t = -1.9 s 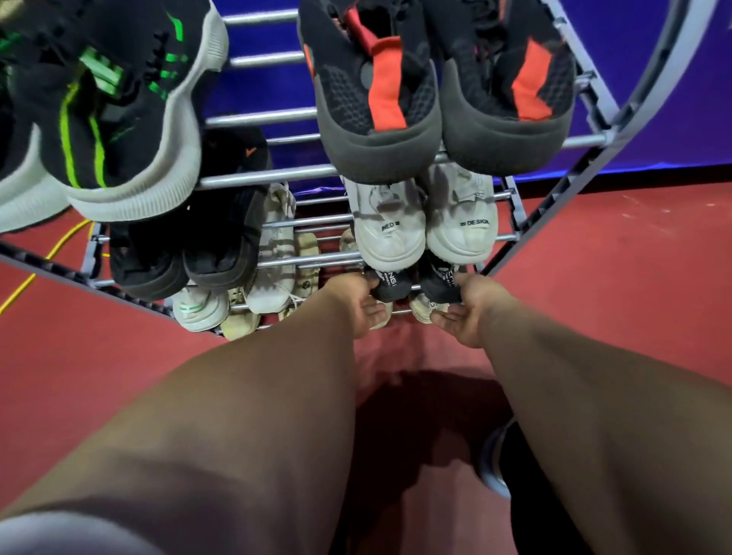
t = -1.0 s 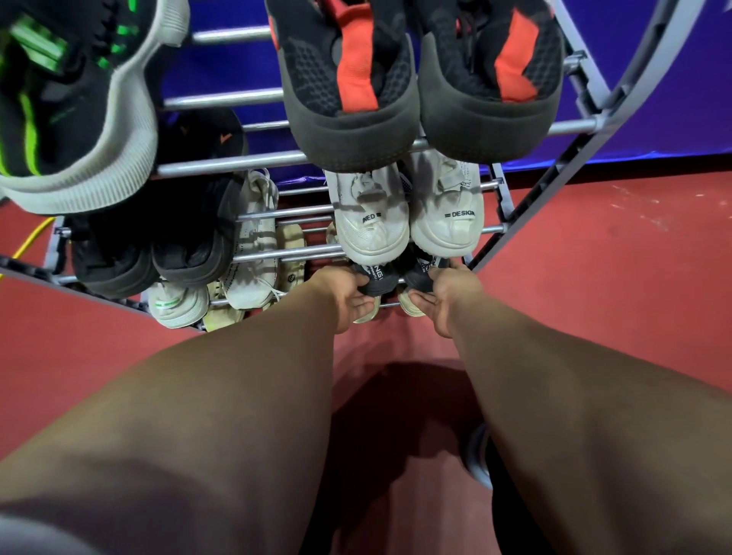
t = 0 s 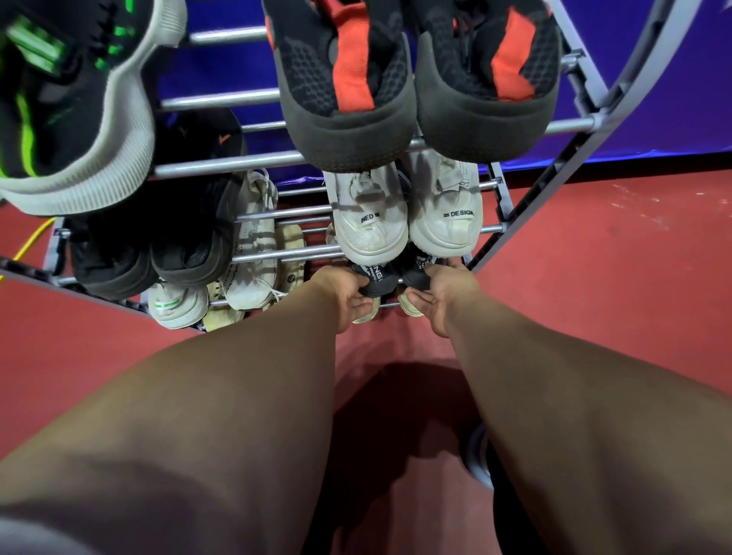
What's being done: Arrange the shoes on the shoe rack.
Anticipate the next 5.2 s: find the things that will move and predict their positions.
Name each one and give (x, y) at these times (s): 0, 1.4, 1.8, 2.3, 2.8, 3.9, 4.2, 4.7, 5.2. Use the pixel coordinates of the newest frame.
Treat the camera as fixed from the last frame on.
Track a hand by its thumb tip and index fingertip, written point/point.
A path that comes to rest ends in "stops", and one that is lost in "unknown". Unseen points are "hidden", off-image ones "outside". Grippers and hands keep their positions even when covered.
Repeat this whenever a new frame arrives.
black sneaker with white lettering: (379, 278) (350, 247) stops
white sneaker with green heel stripe: (254, 246) (254, 246) (254, 246) (254, 246) (257, 284) (268, 282) stops
left hand: (368, 284)/(371, 281) (106, 375)/(112, 375) (130, 377)/(136, 373) (161, 314)/(168, 323) (171, 310)/(168, 297) (188, 302)/(181, 279) (188, 306)/(178, 284) (186, 309)/(178, 286) (167, 340)/(160, 348)
right hand: (427, 271)/(435, 257) (242, 337)/(249, 348) (207, 329)/(201, 333) (215, 320)/(209, 324) (229, 299)/(222, 316) (241, 304)/(239, 302) (239, 315)/(234, 312) (241, 316)/(236, 315) (249, 327)/(240, 328)

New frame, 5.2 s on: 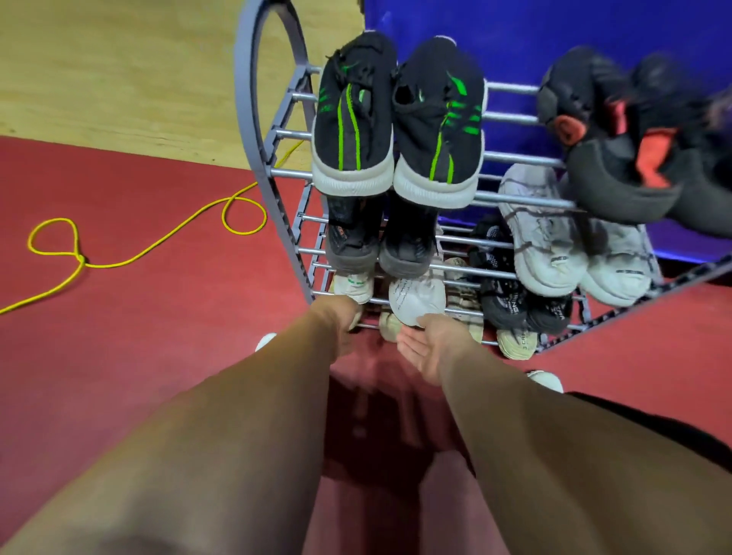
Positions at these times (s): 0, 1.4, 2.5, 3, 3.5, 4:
white sneaker with green heel stripe: (416, 292) (499, 349) (465, 403) (433, 320) (409, 294) (401, 295)
left hand: (355, 315)/(358, 318) (402, 307)/(412, 325) (444, 468)/(423, 484) (429, 378)/(419, 383) (356, 286)/(355, 302) (362, 288)/(366, 292)
right hand: (417, 321)/(408, 321) (647, 380)/(633, 408) (468, 395)/(477, 378) (438, 361)/(429, 343) (416, 312)/(416, 291) (402, 301)/(411, 284)

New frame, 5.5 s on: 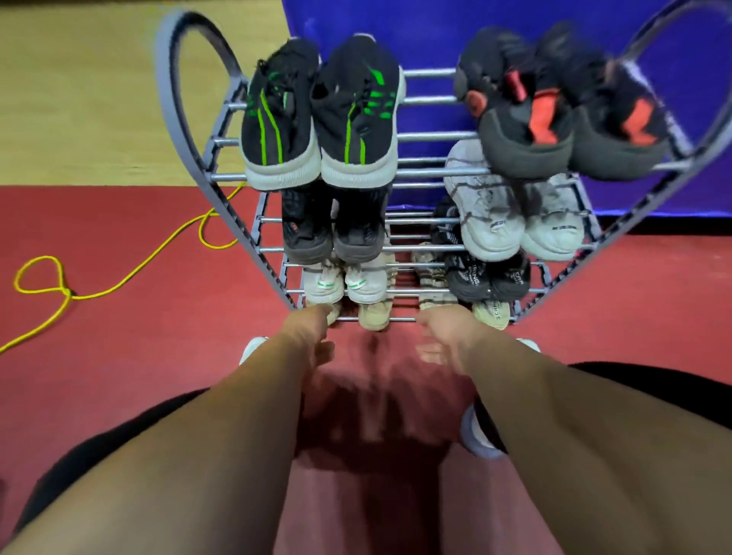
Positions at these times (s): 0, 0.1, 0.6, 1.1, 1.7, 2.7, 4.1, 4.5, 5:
cream sneaker with lettered heel: (432, 280) (432, 280) (432, 280) (432, 280) (455, 304) (452, 348) (538, 393) (495, 358) (472, 323)
left hand: (333, 306)/(334, 317) (354, 304)/(352, 316) (491, 323)/(499, 330) (470, 328)/(475, 333) (452, 318)/(453, 322) (395, 350)/(405, 346) (496, 354)/(502, 363) (489, 357)/(478, 367) (471, 344)/(468, 344)
right hand: (416, 316)/(419, 317) (447, 319)/(446, 321) (641, 356)/(629, 355) (552, 340)/(541, 340) (502, 340)/(496, 343) (536, 326)/(539, 336) (538, 389)/(551, 423) (499, 372)/(498, 384) (468, 336)/(465, 326)

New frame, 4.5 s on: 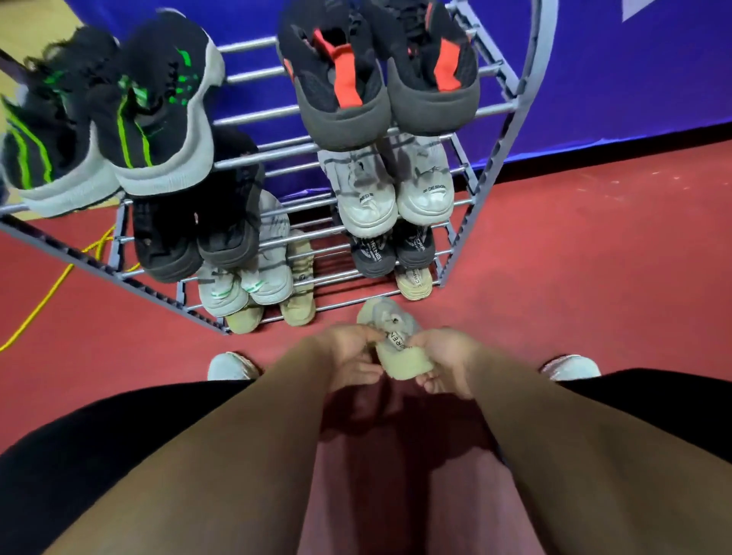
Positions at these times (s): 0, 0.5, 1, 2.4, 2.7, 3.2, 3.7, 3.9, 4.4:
cream sneaker with lettered heel: (392, 335) (384, 299) (384, 291) (379, 294) (377, 291) (377, 293) (377, 294) (370, 282) (370, 282)
left hand: (390, 334)/(386, 345) (388, 320)/(387, 320) (381, 302)/(381, 298) (380, 300)/(370, 294) (374, 293)/(364, 288) (375, 296)/(367, 288) (378, 295)/(368, 294) (357, 303)/(361, 305) (259, 334)/(260, 338)
right hand: (406, 345)/(405, 359) (384, 314)/(382, 303) (436, 289)/(431, 295) (413, 289)/(410, 291) (409, 283)/(407, 286) (410, 285)/(409, 290) (408, 280)/(408, 290) (399, 284)/(398, 298) (333, 314)/(333, 323)

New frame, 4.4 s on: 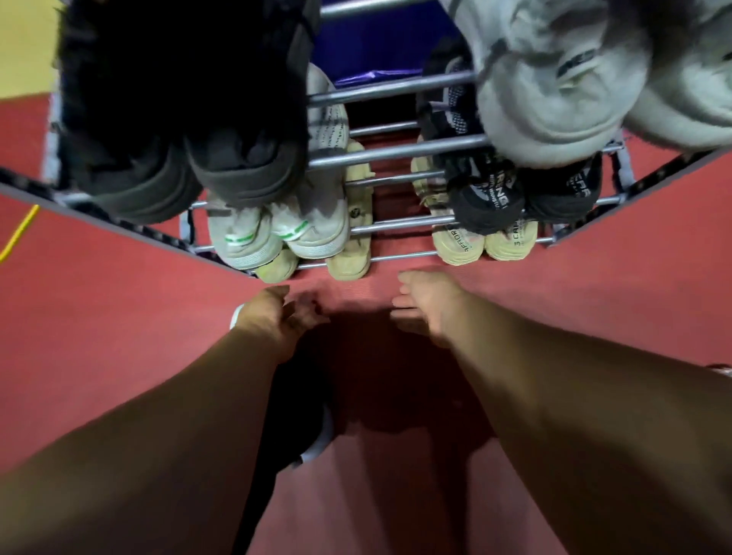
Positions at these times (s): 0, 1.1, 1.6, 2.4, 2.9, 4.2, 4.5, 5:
beige sneaker: (276, 268) (286, 287) (296, 389) (487, 499) hidden (415, 295) (437, 278) (413, 266)
beige sneaker: (355, 223) (355, 223) (355, 223) (355, 223) (355, 223) (355, 223) (359, 258) (341, 265)
left hand: (295, 291)/(296, 298) (288, 322)/(293, 305) (243, 437)/(274, 441) unknown
right hand: (400, 275)/(396, 285) (390, 290)/(388, 311) (446, 389)/(454, 395) unknown

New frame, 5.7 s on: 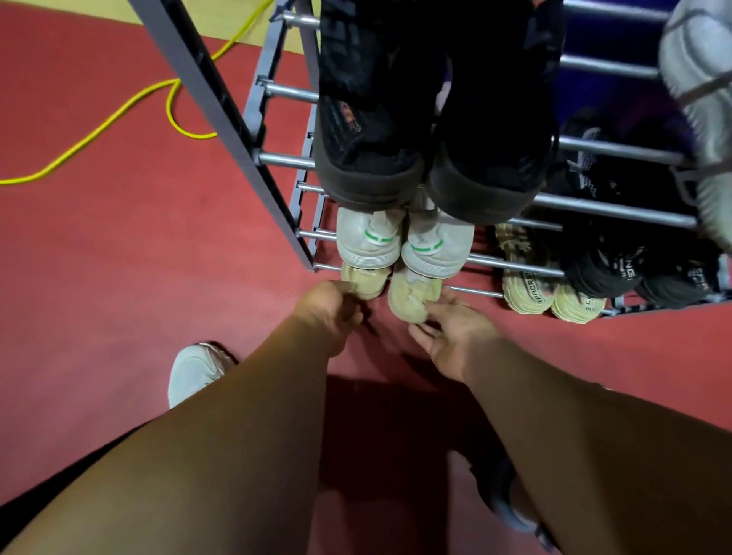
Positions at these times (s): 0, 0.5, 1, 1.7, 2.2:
beige sneaker: (413, 293) (409, 291) (409, 289) (408, 280) (408, 279)
right hand: (422, 308)/(423, 289) (421, 302)/(416, 288) (424, 295)/(421, 276) (426, 276)/(414, 273) (430, 277)/(417, 275)

